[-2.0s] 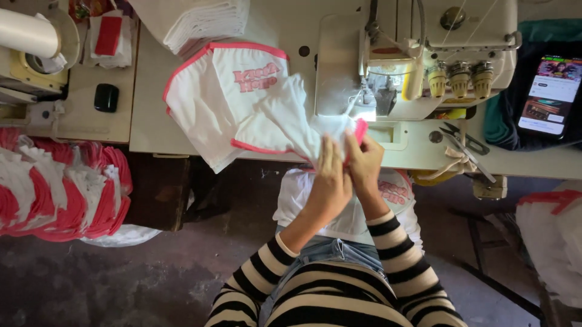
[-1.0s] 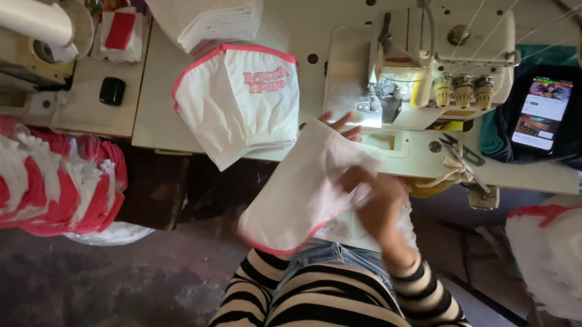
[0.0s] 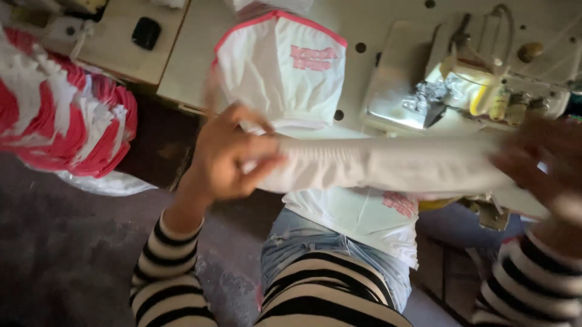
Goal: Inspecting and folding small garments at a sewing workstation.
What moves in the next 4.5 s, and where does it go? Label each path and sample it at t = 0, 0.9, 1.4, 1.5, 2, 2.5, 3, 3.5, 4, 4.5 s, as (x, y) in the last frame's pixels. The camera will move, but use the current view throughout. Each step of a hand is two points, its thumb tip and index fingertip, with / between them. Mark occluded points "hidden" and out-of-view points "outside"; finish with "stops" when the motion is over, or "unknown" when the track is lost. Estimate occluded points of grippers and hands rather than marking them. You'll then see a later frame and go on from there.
white shorts with pink trim: (377, 165) (286, 62) stops
white shorts with pink trim: (355, 218) (355, 218) (355, 205) (355, 206) (382, 213) (326, 204) (361, 162) (367, 155) (331, 109) (328, 110)
left hand: (287, 155)/(272, 149) (267, 162)/(261, 149) (294, 210)/(303, 202) (292, 206)/(300, 200) (286, 220)/(288, 223) (396, 167)/(391, 156) (393, 159)/(387, 155) (374, 99)/(376, 84) (421, 112)/(413, 116) (412, 96)/(414, 84)
right hand: (481, 151)/(487, 151) (332, 155)/(337, 130) (426, 236)/(426, 235) (399, 263)/(402, 249) (520, 241)/(517, 237) (400, 147)/(402, 142) (392, 157)/(395, 152) (463, 160)/(457, 166) (422, 123)/(418, 124) (425, 113)/(424, 115)

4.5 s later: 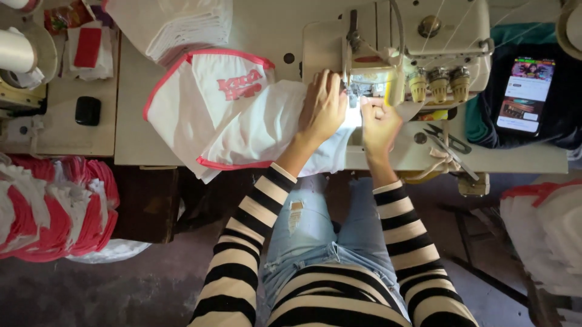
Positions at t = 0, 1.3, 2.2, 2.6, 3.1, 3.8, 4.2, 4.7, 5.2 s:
white shorts with pink trim: (273, 129) (295, 129) (287, 125) (279, 116) (299, 115) (301, 115) (300, 117) (294, 113) (297, 87)
left hand: (344, 92)/(341, 80) (330, 72)/(334, 60) (362, 124)/(362, 109) (343, 101)/(340, 74) (346, 181)/(354, 170) (347, 180)/(351, 175) (348, 179)/(353, 173) (334, 159)/(349, 149) (318, 110)/(340, 97)
right hand: (365, 103)/(365, 106) (343, 154)/(345, 155) (349, 173)/(343, 173) (353, 143)/(349, 144) (360, 162)/(357, 167) (365, 162)/(361, 165) (356, 155)/(358, 150) (359, 160)/(356, 165) (358, 110)/(360, 132)

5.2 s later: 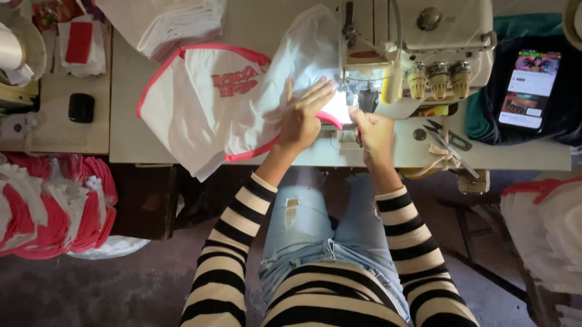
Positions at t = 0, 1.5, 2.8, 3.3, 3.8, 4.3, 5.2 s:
white shorts with pink trim: (289, 86) (334, 148) (283, 174) (159, 144) (183, 118) hidden hidden
stack of folded white and pink shorts: (200, 109) (200, 109) (200, 109) (200, 109) (200, 109) (216, 114) outside
left hand: (312, 109)/(334, 96) (348, 165)/(331, 135) (225, 196)/(208, 196) (45, 128)/(54, 127) (176, 172)/(180, 165) (184, 101)/(161, 84) (77, 18)/outside
right hand: (353, 109)/(355, 132) (372, 112)/(367, 133) (368, 170)/(386, 153) (209, 62)/(217, 61) (260, 132)/(247, 130) (226, 78)/(224, 48) outside

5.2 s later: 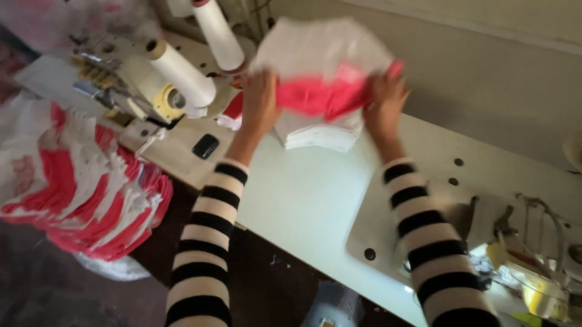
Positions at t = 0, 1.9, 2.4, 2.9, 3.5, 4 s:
stack of folded white and pink shorts: (323, 73) (318, 132) stops
left hand: (274, 104)/(277, 82) outside outside outside outside outside
right hand: (375, 99)/(370, 82) outside outside outside outside outside

